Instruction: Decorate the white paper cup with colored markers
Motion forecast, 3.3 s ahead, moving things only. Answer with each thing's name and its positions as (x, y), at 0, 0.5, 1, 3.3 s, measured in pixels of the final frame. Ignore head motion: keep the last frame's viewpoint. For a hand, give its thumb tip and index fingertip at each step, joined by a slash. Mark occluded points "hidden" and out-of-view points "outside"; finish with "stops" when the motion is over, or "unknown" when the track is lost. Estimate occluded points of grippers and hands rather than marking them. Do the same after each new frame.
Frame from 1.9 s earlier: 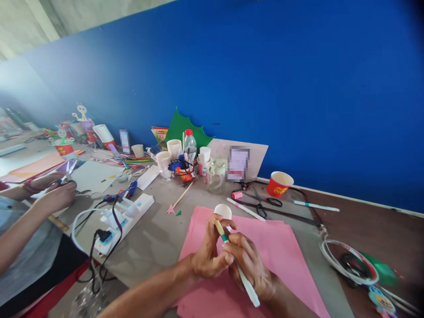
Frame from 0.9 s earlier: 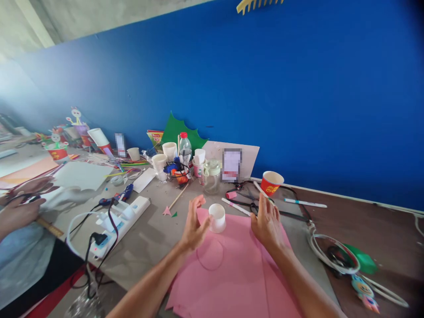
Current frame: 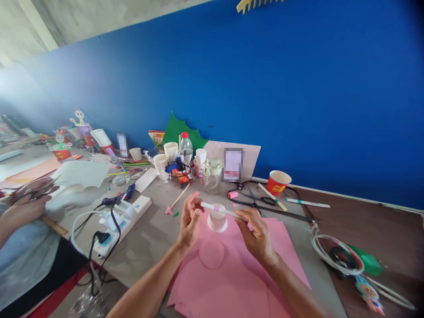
white paper cup: (217, 219) (217, 219) (217, 219) (222, 230)
white marker with pink tip: (222, 210) (230, 219) (256, 195) (253, 241)
small whitish marker cap: (206, 205) (196, 206) hidden hidden
left hand: (198, 208)/(198, 195) (189, 198)/(192, 208) (199, 204)/(199, 205) (224, 228)/(230, 219)
right hand: (239, 218)/(234, 213) (239, 224)/(234, 220) (258, 209)/(253, 204) (241, 230)/(233, 230)

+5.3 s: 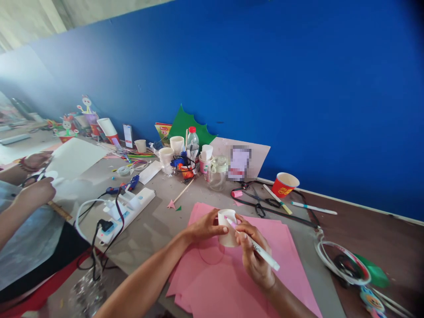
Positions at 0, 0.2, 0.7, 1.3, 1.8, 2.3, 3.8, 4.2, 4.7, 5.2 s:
white marker with pink tip: (253, 244) (252, 244) (253, 242) (257, 240) (259, 238) (260, 238) (250, 242) (259, 238) (261, 236) (252, 241)
right hand: (243, 233)/(236, 231) (243, 233)/(235, 231) (243, 231)/(236, 230) (246, 230)/(239, 228) (251, 227)/(242, 226) (251, 226)/(241, 229) (241, 233)/(234, 230) (249, 227)/(241, 227) (254, 227)/(244, 227) (243, 233)/(236, 228)

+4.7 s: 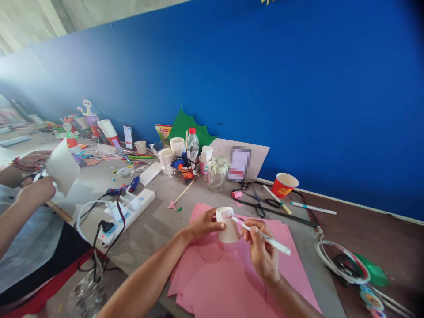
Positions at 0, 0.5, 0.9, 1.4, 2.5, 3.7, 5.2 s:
white paper cup: (227, 225) (226, 225) (227, 225) (227, 226) (226, 223) (228, 216) (224, 216)
white marker with pink tip: (262, 236) (252, 240) (255, 238) (261, 236) (249, 227) (247, 224) (246, 241)
left hand: (227, 227)/(231, 217) (228, 228)/(231, 216) (228, 228)/(231, 216) (227, 228)/(231, 217) (226, 228)/(234, 215) (228, 225)/(230, 208) (228, 229)/(229, 213)
right hand: (254, 227)/(244, 227) (244, 233)/(236, 228) (246, 230)/(238, 227) (253, 227)/(244, 226) (240, 220)/(238, 208) (234, 222)/(239, 210) (239, 233)/(233, 227)

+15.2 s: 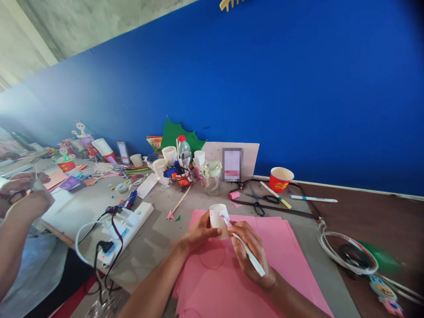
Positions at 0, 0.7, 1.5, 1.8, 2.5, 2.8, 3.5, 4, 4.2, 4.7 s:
white marker with pink tip: (244, 246) (248, 244) (243, 247) (242, 246) (248, 243) (248, 243) (246, 244) (257, 229) (248, 227) (247, 226)
right hand: (236, 237)/(228, 233) (238, 232)/(231, 230) (235, 238)/(227, 233) (233, 239)/(226, 234) (238, 233)/(230, 229) (239, 233)/(232, 230) (237, 235)/(229, 231) (248, 222)/(243, 210) (236, 224)/(238, 211) (232, 226)/(237, 213)

